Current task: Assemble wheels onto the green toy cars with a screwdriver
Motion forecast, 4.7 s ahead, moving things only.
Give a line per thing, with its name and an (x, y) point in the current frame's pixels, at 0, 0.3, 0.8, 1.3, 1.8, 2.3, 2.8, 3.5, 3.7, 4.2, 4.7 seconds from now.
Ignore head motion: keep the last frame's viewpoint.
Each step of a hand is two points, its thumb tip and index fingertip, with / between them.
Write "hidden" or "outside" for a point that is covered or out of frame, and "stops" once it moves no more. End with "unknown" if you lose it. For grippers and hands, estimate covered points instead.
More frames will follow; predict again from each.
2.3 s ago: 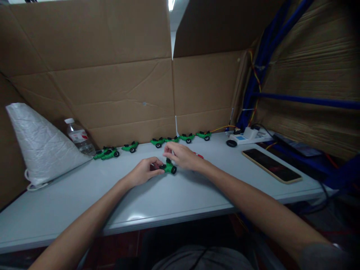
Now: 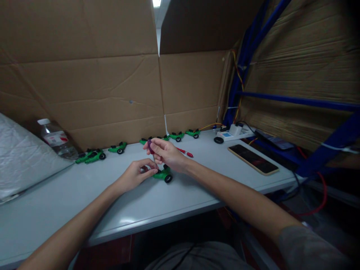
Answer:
left hand: (158, 171)/(158, 172) (158, 171)/(158, 172) (158, 171)/(158, 172) (158, 171)/(157, 173) (158, 172)/(157, 174) (158, 172)/(157, 173) (158, 171)/(157, 174) (157, 171)/(158, 173) (158, 172)/(159, 172) (158, 175)/(159, 173) (159, 178)/(159, 174)
right hand: (150, 145)/(147, 149) (149, 144)/(149, 148) (149, 146)/(147, 149) (148, 147)/(148, 149) (146, 149)/(149, 147) (144, 152)/(150, 149) (143, 154)/(150, 151) (145, 152)/(151, 150) stops

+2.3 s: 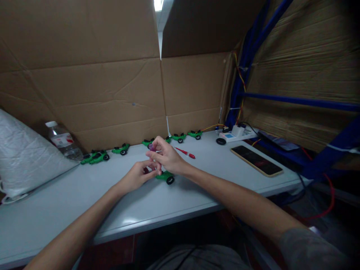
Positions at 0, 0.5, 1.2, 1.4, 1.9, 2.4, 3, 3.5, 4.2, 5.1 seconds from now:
left hand: (161, 173)/(160, 174) (161, 172)/(160, 175) (160, 172)/(161, 174) (160, 173)/(162, 173) (161, 176)/(162, 174) (162, 179)/(162, 175) stops
right hand: (147, 153)/(152, 150) (146, 155)/(153, 152) (148, 153)/(154, 151) (150, 151)/(149, 155) (149, 155)/(152, 152) (150, 154)/(148, 153) (148, 153)/(154, 152) (149, 155)/(151, 155) (149, 158)/(151, 161) (147, 161)/(152, 162)

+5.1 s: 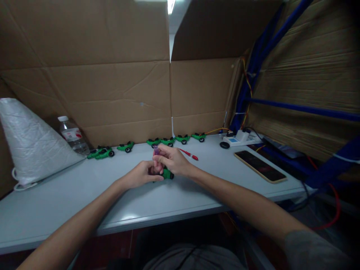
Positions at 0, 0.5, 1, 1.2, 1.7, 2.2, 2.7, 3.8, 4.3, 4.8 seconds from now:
green toy car: (165, 174) (166, 178) (166, 177) (166, 178) (166, 178) (163, 172) (160, 169) (152, 159) (151, 156) (149, 161)
purple-handled screwdriver: (158, 157) (157, 156) (157, 155) (157, 155) (157, 155) (170, 143) (172, 154) (161, 155) (162, 152) (157, 155)
left hand: (164, 179)/(160, 176) (162, 179)/(162, 177) (163, 178)/(162, 176) (161, 179)/(165, 177) (163, 179)/(164, 175) (163, 177)/(160, 174) (158, 170)/(160, 167) (153, 154)/(152, 157) (153, 153)/(152, 150) (155, 151)/(156, 157)
right hand: (152, 158)/(157, 160) (153, 156)/(158, 161) (153, 155)/(153, 158) (155, 155)/(149, 146) (153, 156)/(152, 149) (166, 140)/(168, 139) (170, 159)/(168, 157) (157, 156)/(160, 160) (156, 152)/(161, 158) (155, 157)/(156, 157)

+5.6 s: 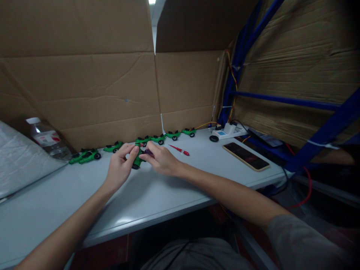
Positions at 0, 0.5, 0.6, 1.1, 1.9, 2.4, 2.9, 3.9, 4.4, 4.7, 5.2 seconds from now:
green toy car: (137, 159) (138, 157) (139, 157) (139, 165) (139, 159) (147, 164) (152, 170) (159, 171) stops
purple-handled screwdriver: (148, 152) (147, 152) (146, 154) (146, 152) (146, 150) (167, 147) (159, 157) (153, 156) (153, 158) (153, 161) (151, 161)
left hand: (140, 150)/(144, 151) (141, 152)/(142, 148) (142, 152)/(144, 152) (144, 153)/(147, 161) (143, 152)/(144, 155) (146, 163)/(143, 160) (149, 174)/(151, 167) (154, 171)/(150, 169) (154, 169)/(149, 169) stops
right hand: (140, 156)/(147, 156) (142, 156)/(145, 156) (143, 157)/(146, 157) (143, 165)/(147, 159) (145, 159)/(147, 156) (165, 150)/(164, 149) (161, 157)/(160, 160) (150, 164)/(152, 164) (150, 164)/(152, 166) stops

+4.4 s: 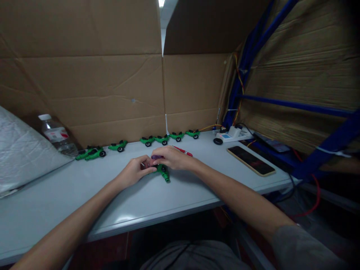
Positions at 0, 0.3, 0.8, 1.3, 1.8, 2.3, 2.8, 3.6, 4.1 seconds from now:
purple-handled screwdriver: (157, 157) (157, 160) (156, 160) (159, 152) (161, 143) (158, 146) (157, 147) (156, 147) (154, 148)
left hand: (158, 169)/(153, 168) (157, 169)/(152, 168) (156, 168)/(153, 165) (156, 166)/(155, 165) (157, 164)/(157, 164) (159, 167)/(159, 166) stops
right hand: (154, 163)/(157, 165) (154, 165)/(156, 167) (153, 165)/(154, 166) (153, 157)/(158, 158) (156, 139)/(154, 143) (154, 143)/(151, 139) (152, 145)/(149, 138) (154, 139)/(151, 141) (151, 144)/(149, 144)

